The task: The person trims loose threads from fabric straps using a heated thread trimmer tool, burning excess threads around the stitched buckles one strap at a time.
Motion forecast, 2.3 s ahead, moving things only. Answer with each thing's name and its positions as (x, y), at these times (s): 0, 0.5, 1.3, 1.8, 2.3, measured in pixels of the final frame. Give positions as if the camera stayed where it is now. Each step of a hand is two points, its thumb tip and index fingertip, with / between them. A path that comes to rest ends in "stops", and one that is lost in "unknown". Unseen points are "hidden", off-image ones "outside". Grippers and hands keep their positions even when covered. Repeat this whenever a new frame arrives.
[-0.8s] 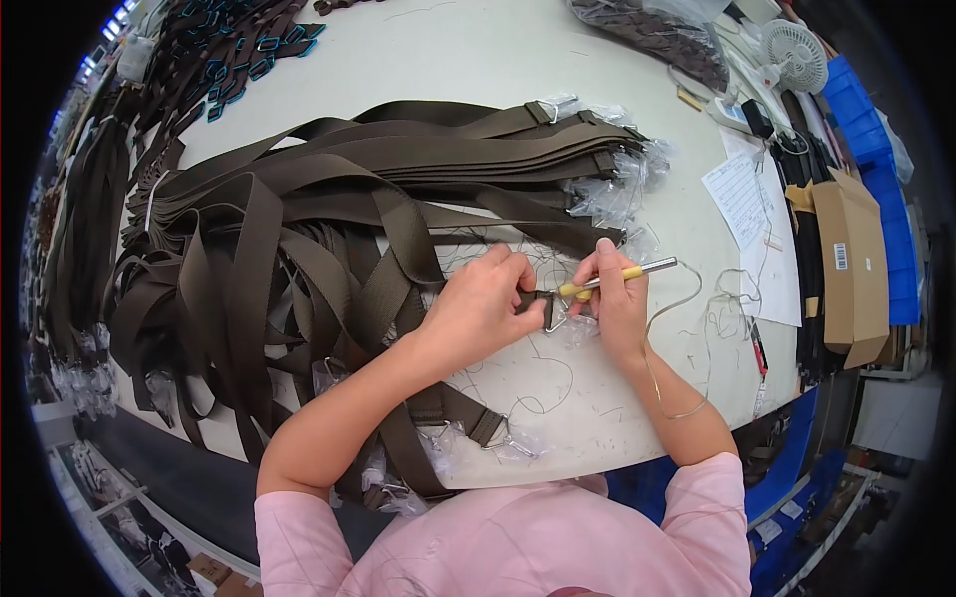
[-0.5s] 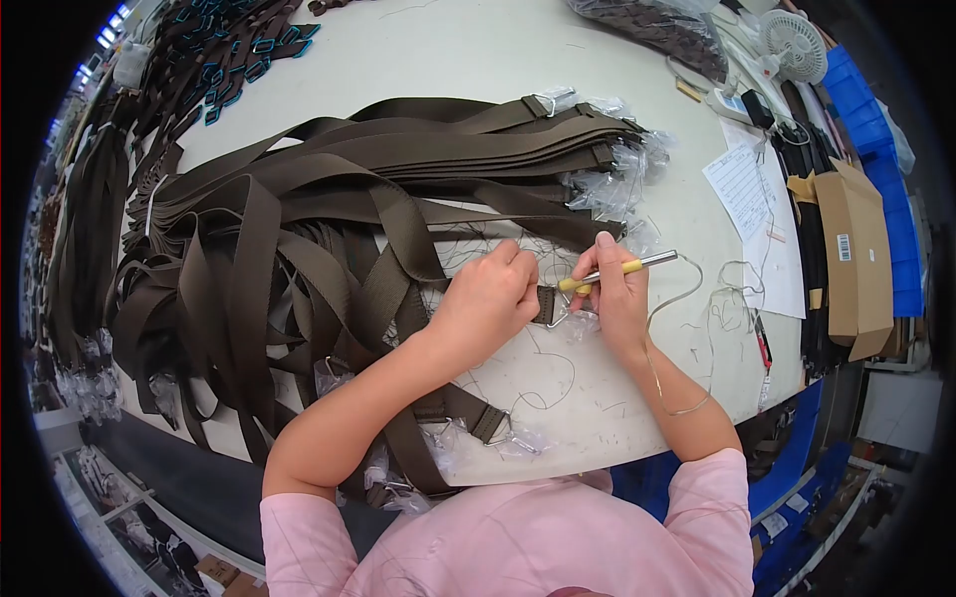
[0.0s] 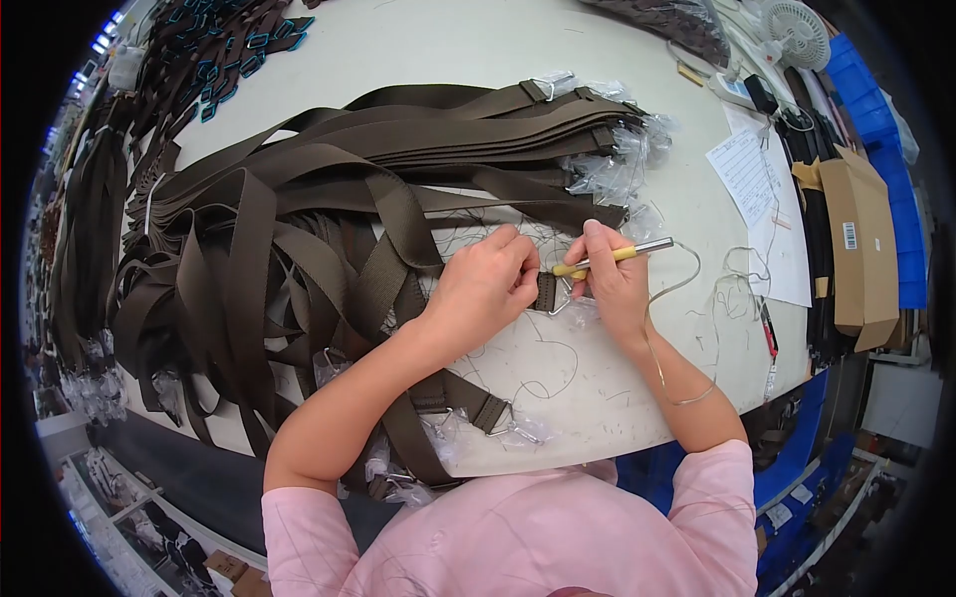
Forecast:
yellow heated thread trimmer pen: (614, 255) (615, 254) (638, 236) (604, 351) (598, 317)
brown fabric strap with metal clasp: (544, 291) (542, 292) (591, 222) (604, 213) (604, 213)
brown fabric strap with metal clasp: hidden hidden hidden (512, 304) (545, 289)
left hand: (527, 275)/(524, 271) (524, 275)/(522, 261) (470, 309)/(459, 256) (505, 324)/(485, 300) (504, 304)/(525, 279)
right hand: (591, 222)/(570, 260) (594, 221)/(571, 258) (607, 238)/(620, 225) (561, 352)/(588, 348) (585, 314)/(591, 310)

